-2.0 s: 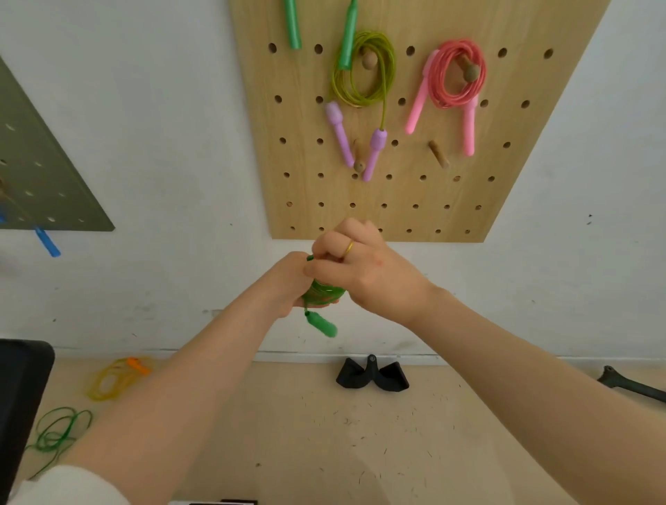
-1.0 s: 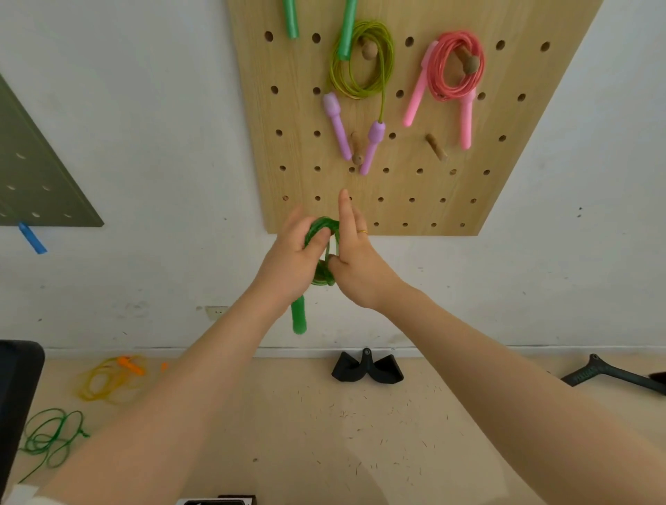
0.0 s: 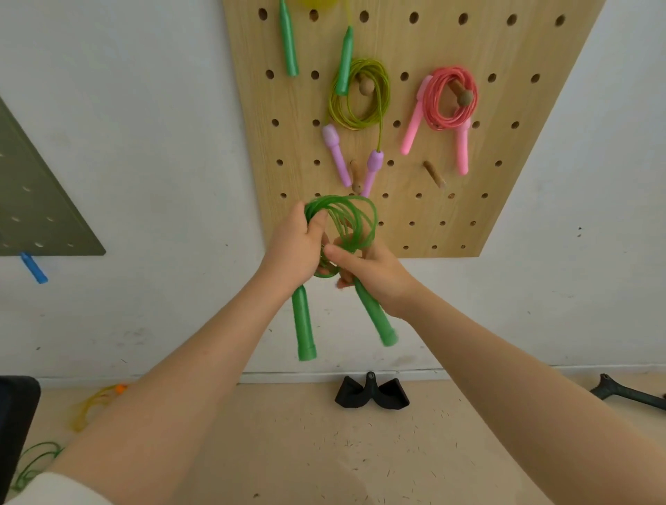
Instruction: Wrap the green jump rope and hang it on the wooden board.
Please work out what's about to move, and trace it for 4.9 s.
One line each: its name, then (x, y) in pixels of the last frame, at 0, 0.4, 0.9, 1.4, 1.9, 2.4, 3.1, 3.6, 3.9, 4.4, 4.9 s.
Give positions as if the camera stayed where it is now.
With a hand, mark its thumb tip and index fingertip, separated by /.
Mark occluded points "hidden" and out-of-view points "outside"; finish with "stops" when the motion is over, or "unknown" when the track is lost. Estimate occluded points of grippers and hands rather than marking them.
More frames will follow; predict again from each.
green jump rope: (339, 235) (343, 218) (340, 219) (358, 235) (426, 149) (520, 65) (520, 40) outside outside outside outside
left hand: (321, 203)/(319, 217) (327, 198)/(333, 209) (332, 211)/(354, 212) (358, 216)/(363, 231) (404, 150)/(409, 152) (470, 107)/(472, 102) (505, 18)/(501, 31) outside outside outside (388, 76)/(369, 36)
right hand: (321, 245)/(325, 238) (336, 238)/(370, 166) (351, 245)/(341, 191) (363, 227)/(363, 240) (448, 150)/(439, 146) (513, 54)/(497, 55) (496, 38)/(496, 42) outside outside outside (432, 37)/(419, 29)

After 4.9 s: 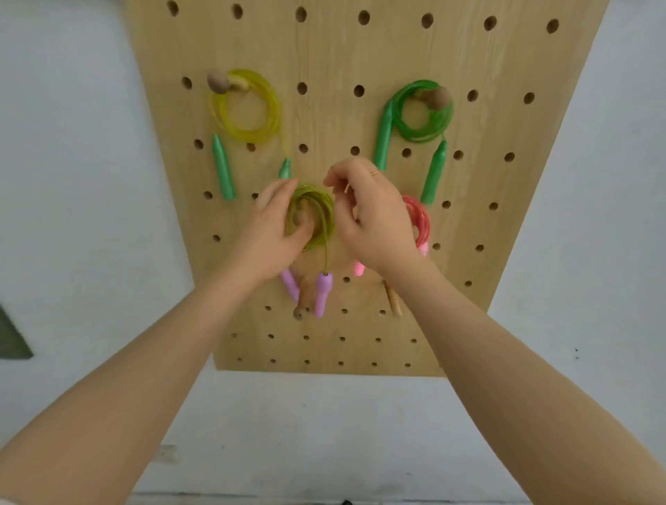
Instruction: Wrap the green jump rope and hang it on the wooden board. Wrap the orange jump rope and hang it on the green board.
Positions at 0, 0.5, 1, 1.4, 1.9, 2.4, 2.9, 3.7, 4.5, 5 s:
yellow jump rope with orange handles: outside outside outside outside outside outside outside outside (39, 404) (121, 410)
left hand: (311, 216)/(294, 174) (59, 458)/(57, 430) outside outside outside outside outside (96, 487)/(111, 488) outside (116, 398)/(128, 421)
right hand: (344, 192)/(333, 181) (120, 432)/(118, 437) (45, 443)/(44, 446) (62, 464)/(61, 471) outside outside outside outside (115, 439)/(136, 443) (167, 375)/(170, 416)

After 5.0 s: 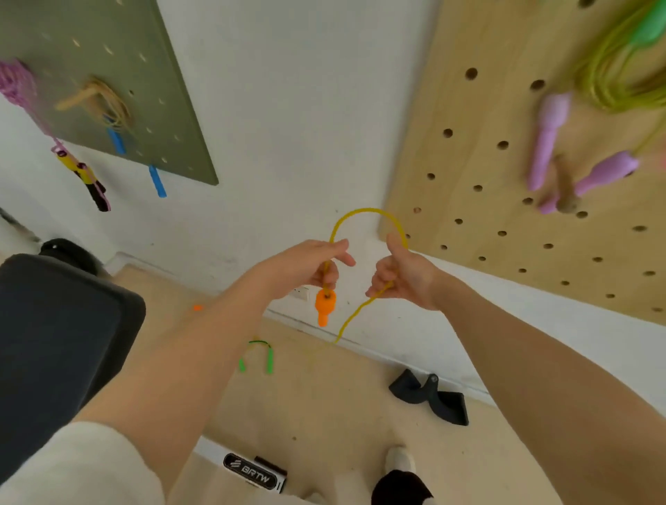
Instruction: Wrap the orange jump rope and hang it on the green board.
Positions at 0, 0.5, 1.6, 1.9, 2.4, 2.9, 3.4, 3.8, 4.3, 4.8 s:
yellow jump rope with orange handles: (349, 255) (346, 261) (544, 503) (526, 455) (408, 345) (311, 297) (424, 363) (551, 379) (642, 419) outside
left hand: (346, 242)/(352, 267) (284, 219)/(302, 206) (562, 444)/outside (539, 409)/(583, 497) (420, 289)/(452, 341) (295, 243)/(300, 265) (457, 311)/(472, 335) (551, 335)/(558, 390) (609, 309)/(609, 372) (661, 330)/outside
right hand: (383, 234)/(393, 275) (452, 320)/(455, 333) (550, 414)/(563, 456) (613, 336)/(616, 350) (433, 336)/(444, 379) (450, 355)/(461, 386) (442, 361)/(440, 361) (603, 308)/(625, 319) (638, 377)/(654, 427) outside

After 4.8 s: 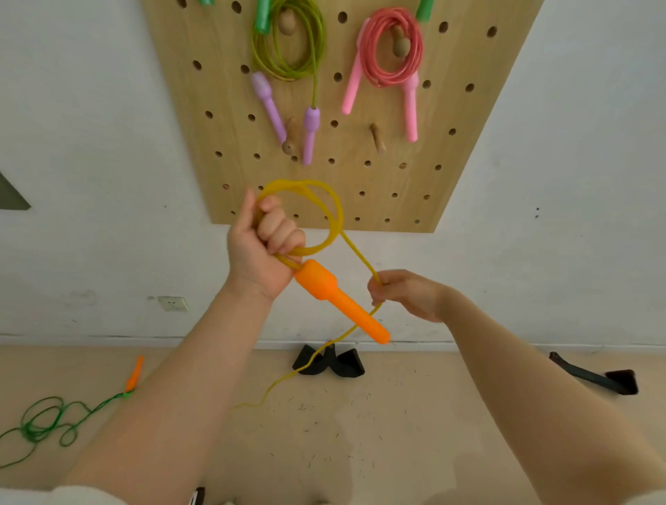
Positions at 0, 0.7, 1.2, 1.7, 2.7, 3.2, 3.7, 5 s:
yellow jump rope with orange handles: (304, 221) (324, 269) (363, 263) (312, 253) (345, 279) (318, 259) (312, 258) (351, 275)
left hand: (256, 182)/(270, 209) (338, 243)/(342, 251) (345, 219)/(360, 250) (280, 228)/(290, 242) (344, 237)/(350, 270) (312, 231)/(330, 238) (304, 224)/(313, 231) (342, 243)/(333, 271)
right hand: (365, 295)/(373, 298) (359, 304)/(374, 313) (360, 218)/(379, 232) (418, 249)/(454, 273) (351, 267)/(362, 259) (427, 211)/(416, 240) (393, 296)/(398, 281) (347, 266)/(341, 263)

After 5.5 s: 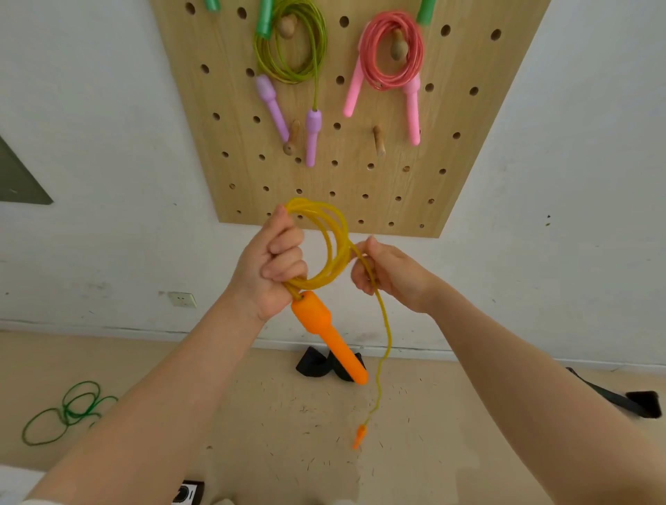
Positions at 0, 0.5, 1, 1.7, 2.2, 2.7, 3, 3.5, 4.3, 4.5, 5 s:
yellow jump rope with orange handles: (315, 245) (287, 255) (307, 292) (303, 221) (300, 243) (341, 266) (298, 235) (320, 281) (282, 247) (282, 231) (313, 269)
left hand: (290, 211)/(280, 234) (261, 218)/(267, 234) (322, 271)/(335, 283) (286, 186)/(308, 192) (324, 244)/(314, 252) (332, 231)/(338, 258) (290, 197)/(308, 203) (321, 237)/(332, 283) (274, 197)/(290, 218) (309, 222)/(305, 232) (317, 226)/(312, 267)
right hand: (356, 240)/(344, 266) (375, 273)/(377, 281) (314, 295)/(325, 289) (366, 244)/(364, 272) (316, 301)/(331, 305) (350, 227)/(355, 227) (330, 268)/(312, 261) (328, 263)/(345, 253) (312, 310)/(296, 284) (309, 313)/(302, 298) (323, 269)/(309, 210)

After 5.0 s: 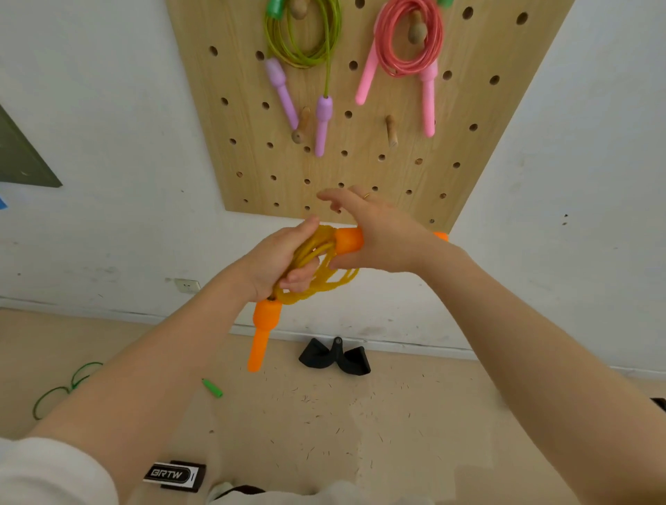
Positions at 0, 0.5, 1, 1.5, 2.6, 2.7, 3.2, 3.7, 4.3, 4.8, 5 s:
yellow jump rope with orange handles: (317, 262) (330, 252) (305, 272) (249, 261) (66, 131) (55, 136) outside outside outside outside outside
left hand: (323, 218)/(317, 261) (336, 200)/(343, 236) (303, 258)/(302, 262) (250, 243)/(242, 249) (52, 128)/(35, 111) (45, 135)/(24, 118) outside outside outside outside outside
right hand: (328, 263)/(316, 201) (339, 246)/(337, 241) (307, 272)/(319, 255) (275, 247)/(277, 200) (58, 117)/(49, 101) (51, 127)/(41, 110) outside outside outside outside outside

